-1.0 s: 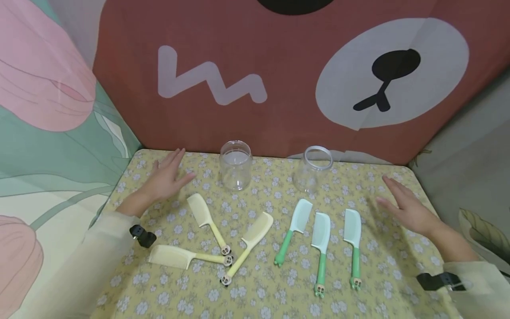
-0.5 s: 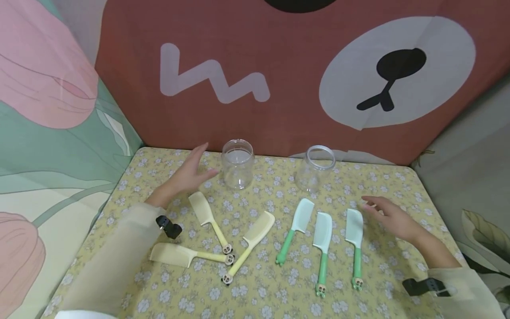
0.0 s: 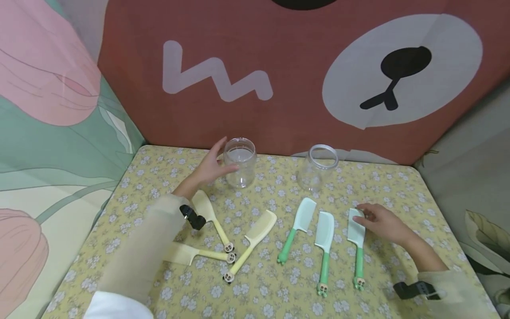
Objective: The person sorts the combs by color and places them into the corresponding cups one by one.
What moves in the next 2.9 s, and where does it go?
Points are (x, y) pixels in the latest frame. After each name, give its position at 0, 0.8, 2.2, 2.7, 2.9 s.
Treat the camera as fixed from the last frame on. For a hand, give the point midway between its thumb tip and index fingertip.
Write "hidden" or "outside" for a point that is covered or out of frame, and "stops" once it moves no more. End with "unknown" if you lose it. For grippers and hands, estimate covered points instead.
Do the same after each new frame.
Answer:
mint comb with green handle: (359, 244) (360, 245) (366, 188) (337, 153) hidden
right hand: (356, 214) (362, 217) (391, 159) (361, 118) unknown

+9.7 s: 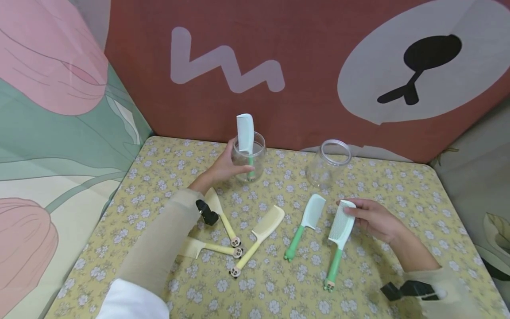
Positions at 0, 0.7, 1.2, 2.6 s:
mint comb with green handle: (339, 244) (343, 229) hidden (305, 126)
right hand: (342, 207) (354, 193) unknown

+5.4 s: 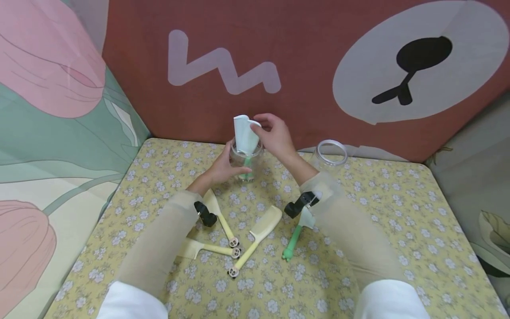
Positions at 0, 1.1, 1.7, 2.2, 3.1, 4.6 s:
mint comb with green handle: (301, 225) (301, 225) (301, 225) (301, 225) (301, 225) (317, 212)
right hand: (255, 121) (277, 160) (302, 189) (316, 197) (310, 206) (332, 200)

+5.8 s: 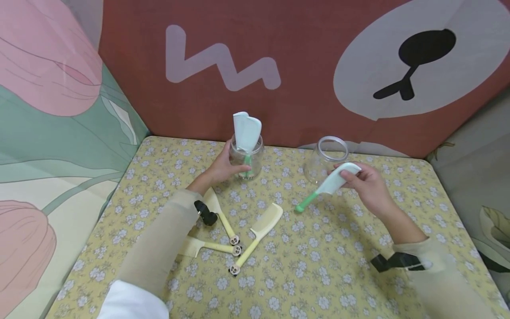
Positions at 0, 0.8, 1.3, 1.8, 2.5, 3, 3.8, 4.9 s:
mint comb with green handle: (324, 188) (318, 178) (308, 154) (292, 135) (275, 126) (258, 138) (248, 146) (245, 151)
right hand: (339, 170) (333, 158) (326, 129) (314, 108) (294, 103) (270, 115) (252, 124) (247, 134)

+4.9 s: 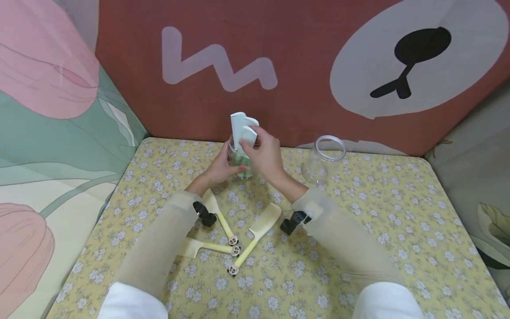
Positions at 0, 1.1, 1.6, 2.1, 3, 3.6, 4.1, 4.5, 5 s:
right hand: (244, 134) (278, 157) (316, 177) (351, 164) (335, 154) (327, 156) stops

